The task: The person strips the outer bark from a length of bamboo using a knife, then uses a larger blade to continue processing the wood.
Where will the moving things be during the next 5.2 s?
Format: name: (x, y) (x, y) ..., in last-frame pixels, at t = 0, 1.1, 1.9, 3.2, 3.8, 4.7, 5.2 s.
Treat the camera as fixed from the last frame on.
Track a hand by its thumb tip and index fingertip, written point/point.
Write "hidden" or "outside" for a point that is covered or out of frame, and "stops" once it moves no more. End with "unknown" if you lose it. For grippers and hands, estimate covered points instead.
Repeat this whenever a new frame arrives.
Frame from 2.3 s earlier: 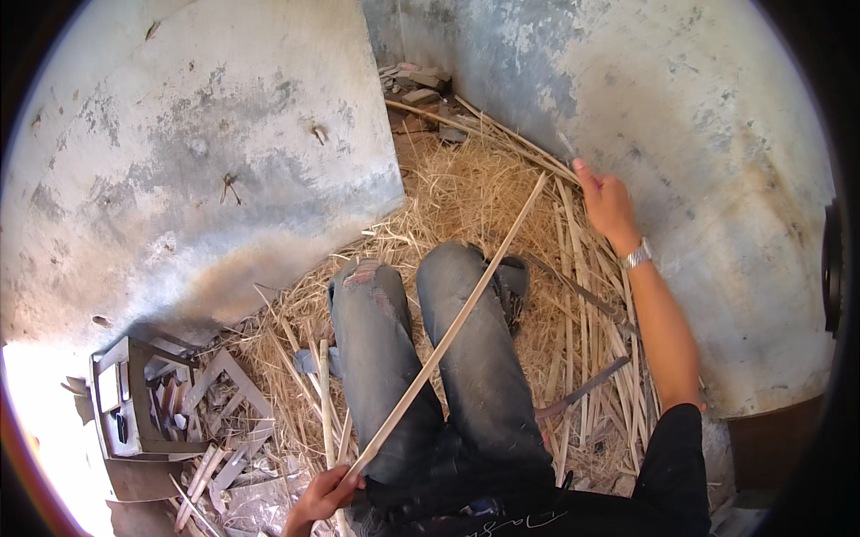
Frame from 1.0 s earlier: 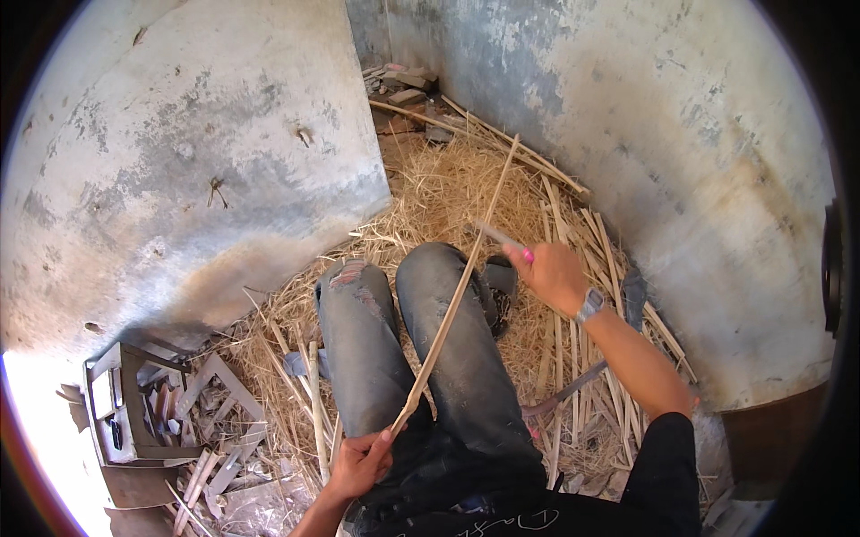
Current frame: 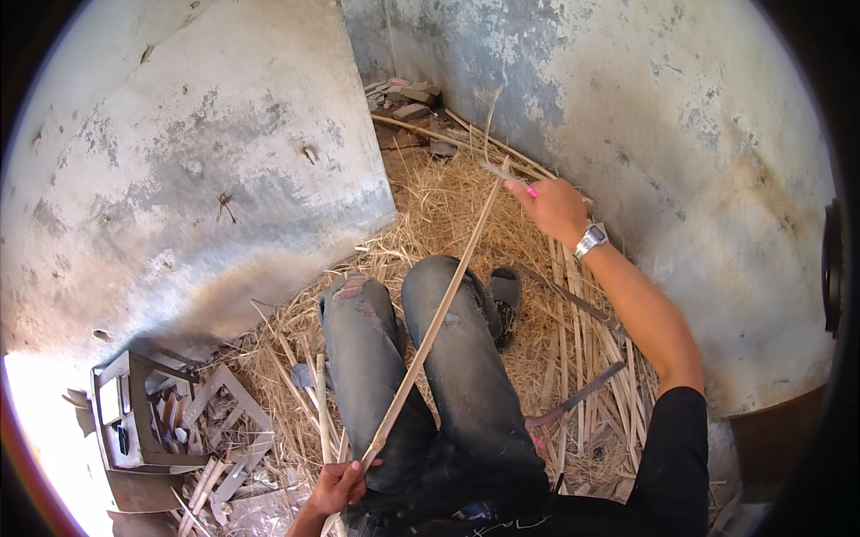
pink-handled knife: (519, 184) (506, 191) (488, 233) (479, 320) (504, 256) (468, 370) (503, 288)
flat bamboo strip: (438, 320) (452, 322) (453, 326) (466, 325) (471, 327) (471, 324) (474, 320)
left hand: (355, 464)/(376, 467) (373, 453)/(396, 459) (379, 455)/(403, 463) (418, 406)/(433, 420) (436, 394)/(438, 404) (446, 382)/(448, 393) (441, 398)/(438, 402)
right hand: (509, 194)/(545, 218) (509, 206)/(523, 230) (495, 235)/(506, 255) (491, 317)/(498, 335) (511, 262)/(517, 279) (478, 364)/(489, 378) (495, 306)/(507, 312)

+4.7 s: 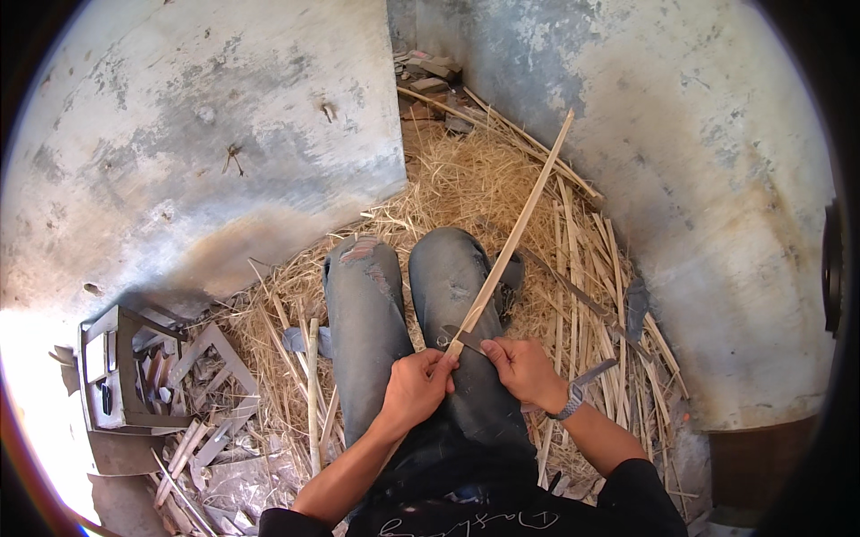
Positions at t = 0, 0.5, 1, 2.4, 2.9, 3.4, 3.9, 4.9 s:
pink-handled knife: (476, 345) (523, 265) (505, 353) (479, 302) (516, 265) (504, 264) (474, 340) (529, 274)
left hand: (453, 355)/(453, 366) (446, 371)/(441, 375) (445, 363)/(438, 369) (440, 377)/(434, 382) (432, 376)/(425, 376) (427, 393)/(421, 392) (452, 352)/(442, 360) (438, 366)/(433, 359)
right hand: (487, 340)/(495, 355) (514, 281)/(523, 289) (488, 367)/(502, 368) (489, 308)/(497, 322) (526, 274)/(522, 286) (518, 266)/(524, 290) (486, 339)/(500, 354) (502, 289)/(504, 298)

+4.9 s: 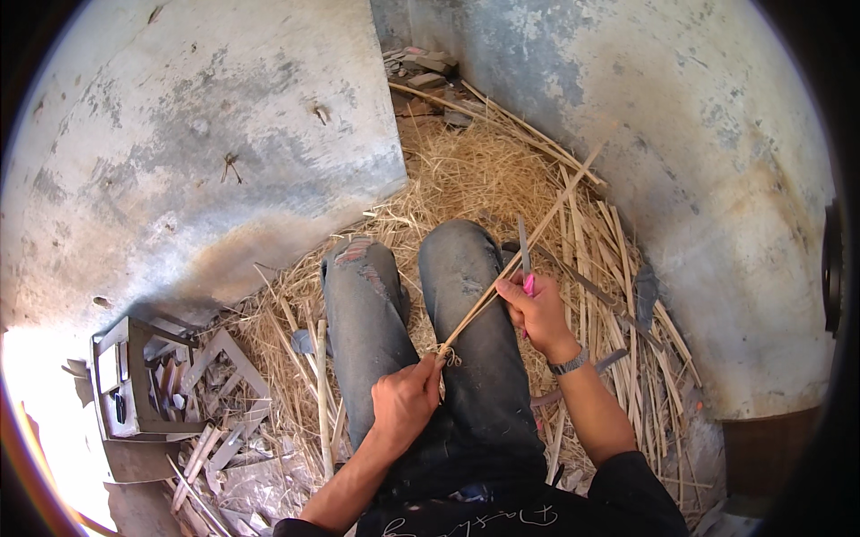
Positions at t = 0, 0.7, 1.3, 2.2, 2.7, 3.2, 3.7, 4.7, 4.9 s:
pink-handled knife: (527, 268) (579, 317) (536, 290) (661, 247) (739, 259) (558, 284) (632, 280) (573, 257) (516, 278)
flat bamboo strip: (490, 293) (413, 392) (382, 396) (344, 398) (254, 393) (371, 373) (376, 370) (459, 302) (475, 282)
tapered bamboo offcut: hidden (559, 305) (536, 210) (472, 189) (381, 253) (514, 314) hidden hidden hidden
thin bamboo sliver: hidden hidden (507, 327) (584, 190) hidden hidden hidden hidden hidden
left hand: (437, 365)/(432, 358) (435, 352)/(430, 356) (458, 322)/(453, 315) (399, 312)/(398, 321) (301, 348)/(304, 367) (454, 356)/(447, 363) (388, 249)/(443, 274) (409, 374)/(417, 375) (435, 352)/(448, 352)
right hand: (499, 285)/(502, 293) (556, 315)/(559, 330) (511, 299)/(514, 302) (639, 233)/(638, 249) (730, 259)/(727, 272) (537, 271)/(532, 264) (609, 277)/(620, 268) (584, 212)/(568, 213) (526, 271)/(517, 289)

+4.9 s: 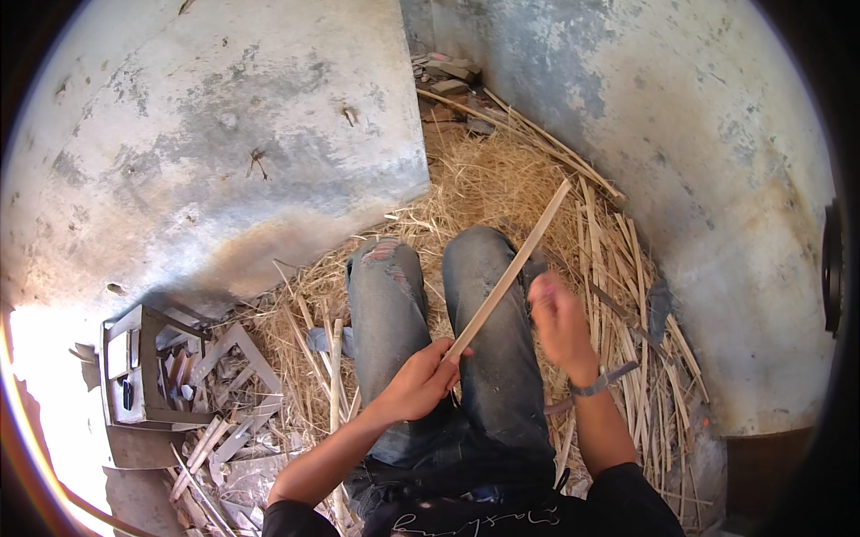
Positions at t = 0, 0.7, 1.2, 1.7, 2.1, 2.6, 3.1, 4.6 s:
pink-handled knife: (542, 285) (544, 266) (492, 321) (539, 259) (520, 289) (555, 232) (538, 244) (537, 254)
flat bamboo strip: (501, 287) (503, 290) (498, 296) (498, 294) (499, 293) (491, 304) (481, 307) (476, 312)
left hand: (458, 354)/(471, 355) (463, 361)/(471, 371) (447, 376)/(450, 380) (444, 383)/(443, 377) (441, 385)/(436, 376) (437, 391)/(434, 385) (424, 396)/(426, 391) (430, 402)/(436, 422)
right hand: (551, 279)/(541, 295) (534, 291)/(553, 296) (511, 318)/(534, 318) (534, 272)/(552, 282) (540, 281)/(557, 288) (544, 255)/(556, 267) (532, 269)/(544, 277) (535, 256)/(555, 273)

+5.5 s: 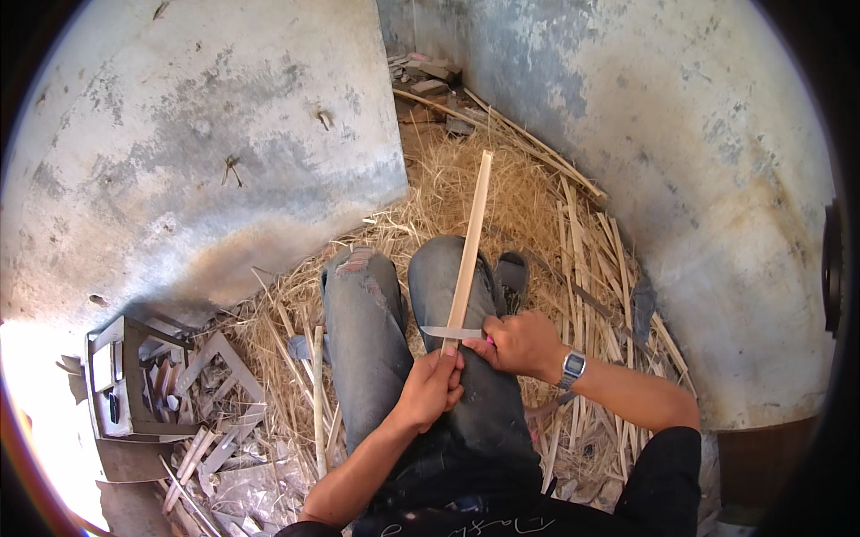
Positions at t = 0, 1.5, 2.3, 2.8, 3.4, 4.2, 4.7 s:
pink-handled knife: (465, 334) (534, 254) (500, 249) (532, 277) (507, 269) (498, 274) (476, 324)
flat bamboo strip: (468, 263) (470, 274) (458, 289) (469, 285) (465, 294) (463, 302) (478, 276)
left hand: (451, 347)/(459, 368) (450, 370)/(455, 392) (436, 382)/(442, 406) (439, 377)/(444, 395) (424, 379)/(429, 394) (419, 388)/(419, 403) (444, 360)/(446, 378)
right hand: (466, 345)/(501, 340) (529, 250)/(540, 269) (500, 261)/(524, 270) (530, 274)/(543, 288) (511, 268)/(519, 283) (491, 277)/(506, 291) (478, 327)/(501, 336)

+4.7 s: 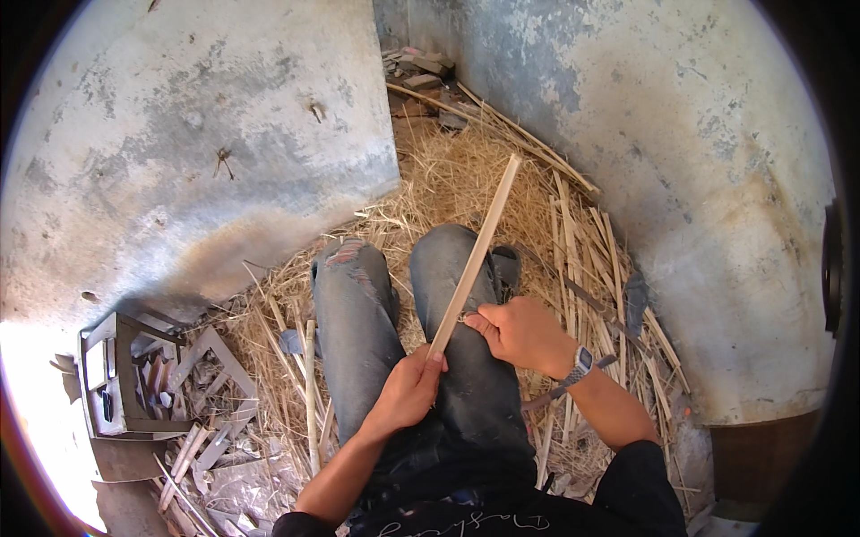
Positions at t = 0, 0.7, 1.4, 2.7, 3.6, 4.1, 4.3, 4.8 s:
pink-handled knife: (470, 317) (489, 271) (473, 313) (489, 297) (482, 306) (493, 340) (485, 319) (496, 350)
flat bamboo strip: (473, 268) (470, 263) (476, 250) (473, 236) (466, 232) (466, 232) (469, 228) (459, 233)
left hand: (439, 353)/(440, 372) (432, 339)/(443, 364) (428, 340)/(427, 334) (447, 321)/(444, 318) (446, 315)/(443, 316) stops
right hand: (472, 320)/(496, 329) (488, 273)/(488, 269) (483, 315)/(476, 310) (490, 296)/(485, 290) (483, 309)/(480, 303) (486, 340)/(477, 337) (489, 325)/(480, 318) (501, 356)/(493, 344)

